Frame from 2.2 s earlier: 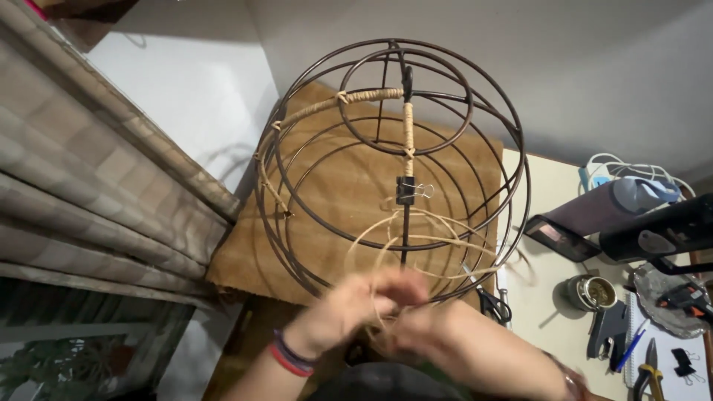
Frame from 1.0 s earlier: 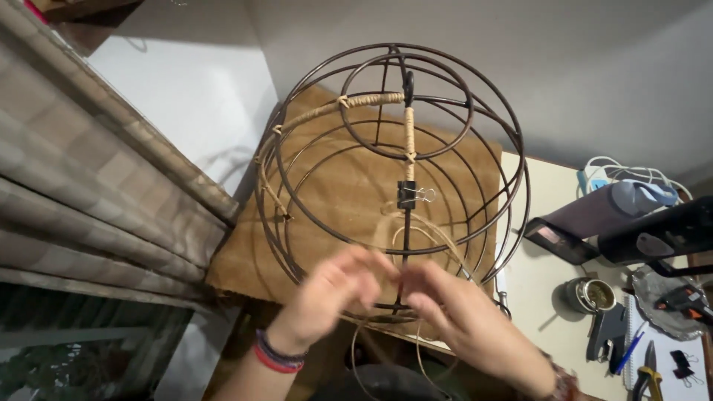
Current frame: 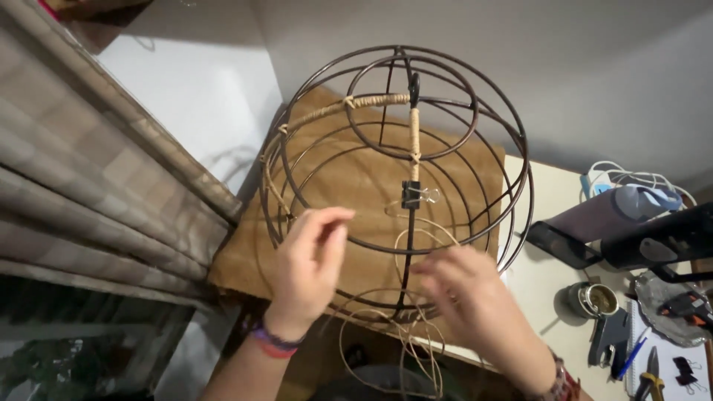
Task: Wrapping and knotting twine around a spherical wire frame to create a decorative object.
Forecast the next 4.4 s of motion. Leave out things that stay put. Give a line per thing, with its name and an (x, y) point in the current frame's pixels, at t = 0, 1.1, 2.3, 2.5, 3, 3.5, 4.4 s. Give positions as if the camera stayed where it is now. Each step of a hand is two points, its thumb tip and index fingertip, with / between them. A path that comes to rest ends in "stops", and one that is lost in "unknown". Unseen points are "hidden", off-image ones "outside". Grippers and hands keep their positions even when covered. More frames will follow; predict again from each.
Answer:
tan twine strand: (396, 292) (357, 196) (359, 252) (322, 218) (355, 226) (363, 226) (346, 240)
left hand: (344, 232)/(353, 219) (343, 174)/(336, 192) (341, 193)/(340, 196) (303, 204)/(313, 218) (365, 288)/(362, 297) (264, 184)/(291, 183) (312, 225)/(329, 258)
right hand: (419, 284)/(415, 274) (388, 213)/(394, 190) (397, 282)/(411, 265) (364, 282)/(371, 249) (347, 248)/(373, 245) (387, 285)/(395, 281) (376, 275)/(371, 279)

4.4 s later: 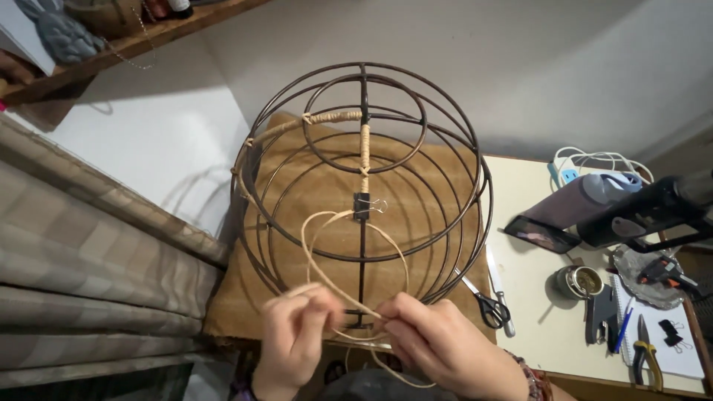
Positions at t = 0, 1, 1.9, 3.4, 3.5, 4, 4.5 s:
tan twine strand: (351, 301) (357, 308) (338, 304) (315, 294) (309, 291) (334, 302) (345, 206)
black binder clip: (363, 206) (363, 206) (363, 206) (363, 206) (363, 206) (365, 205) (424, 150)
left hand: (318, 298)/(337, 321) (309, 255)/(324, 270) (260, 242)/(284, 242) (260, 254)/(265, 264) (248, 242)/(233, 206) (343, 208)/(344, 227) (343, 205)/(343, 227)
right hand: (387, 330)/(382, 334) (382, 337)/(401, 338) (417, 341)/(427, 344) (364, 311)/(365, 303) (385, 273)/(382, 265) (376, 204)/(377, 212) (437, 153)/(433, 169)

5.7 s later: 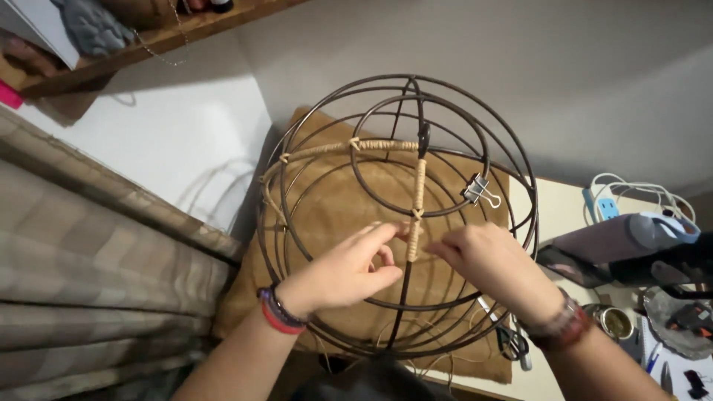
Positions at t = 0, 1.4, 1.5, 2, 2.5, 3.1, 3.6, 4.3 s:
tan twine strand: (421, 252) (371, 309) (400, 307) (367, 305) (367, 321) (381, 340) (398, 329) (387, 321)
left hand: (399, 271)/(412, 236) (331, 272)/(327, 271) (382, 294)/(380, 277) (279, 237)/(277, 240) (349, 247)/(341, 265) (389, 265)/(390, 268) (339, 251)/(349, 240) (402, 275)/(396, 277)
right hand: (429, 249)/(454, 268) (428, 278)/(429, 289) (429, 276)/(436, 292) (437, 275)/(447, 304) (447, 282)/(445, 286) (456, 276)/(461, 289) (455, 268)/(462, 273) (411, 255)/(416, 249)

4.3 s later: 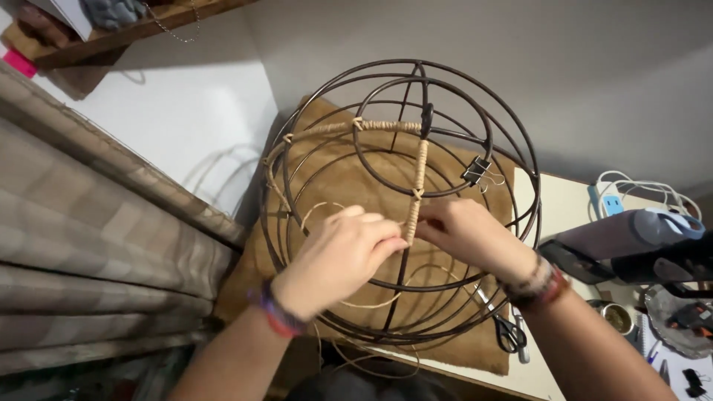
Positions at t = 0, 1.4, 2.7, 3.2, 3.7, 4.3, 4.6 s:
tan twine strand: (384, 295) (395, 289) (385, 251) (410, 258) (409, 279) (425, 264) (412, 292)
left hand: (401, 248)/(395, 252) (384, 288)/(378, 274) (314, 218)/(314, 228) (360, 233)/(358, 229) (392, 254)/(393, 246) (384, 264)/(383, 243) (395, 261)/(402, 222)
right hand: (410, 233)/(416, 229) (422, 250)/(404, 258) (434, 256)/(425, 262) (435, 256)/(430, 268) (440, 252)/(438, 261) (442, 255)/(438, 243) (436, 247)/(434, 264)

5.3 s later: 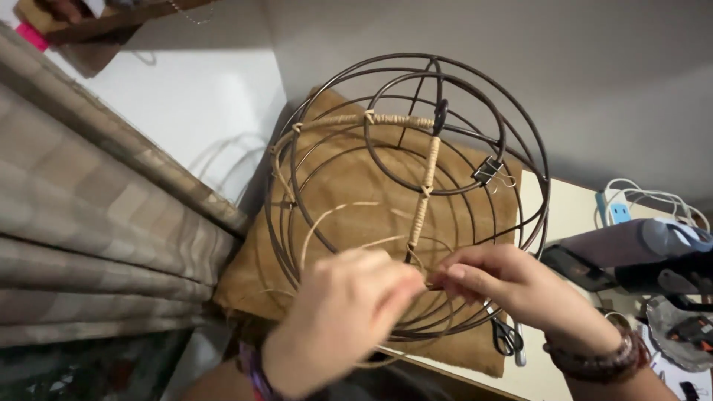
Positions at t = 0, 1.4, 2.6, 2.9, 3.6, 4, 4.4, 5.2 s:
tan twine strand: (407, 256) (392, 303) (423, 304) (428, 303) (411, 250) (408, 274) (421, 276) (452, 283)
left hand: (420, 281)/(416, 281) (415, 255)/(415, 258) (417, 282)/(411, 209) (423, 278)/(418, 231) (472, 324)/(466, 298) (396, 306)/(384, 273) (416, 283)/(405, 259) (465, 300)/(458, 280)
right hand: (450, 269)/(432, 277) (440, 247)/(422, 246) (434, 231)/(436, 244) (411, 230)/(426, 255) (454, 279)/(420, 266) (457, 254)/(451, 258) (456, 251)/(471, 271) (453, 251)/(469, 265)

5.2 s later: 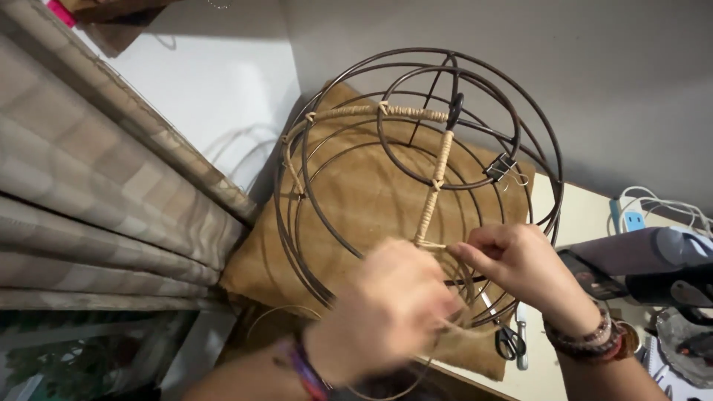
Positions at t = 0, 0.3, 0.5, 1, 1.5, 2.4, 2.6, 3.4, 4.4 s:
tan twine strand: (451, 284) (414, 295) (395, 286) (430, 307) (404, 295) (378, 300) (409, 313) (384, 321) (400, 313)
left hand: (462, 302)/(456, 281) (422, 269)/(399, 264) (379, 238)/(374, 245) (403, 256)/(414, 222) (379, 279)/(367, 215) (340, 277)/(322, 257) (399, 255)/(409, 228) (427, 261)/(416, 240) (351, 316)/(341, 322)
right hand: (454, 253)/(470, 268) (451, 252)/(476, 273) (455, 249)/(477, 272) (448, 257)/(483, 277) (450, 262)/(486, 286) (454, 257)/(489, 281) (453, 256)/(479, 283) (415, 232)/(432, 239) (489, 264)/(514, 289)

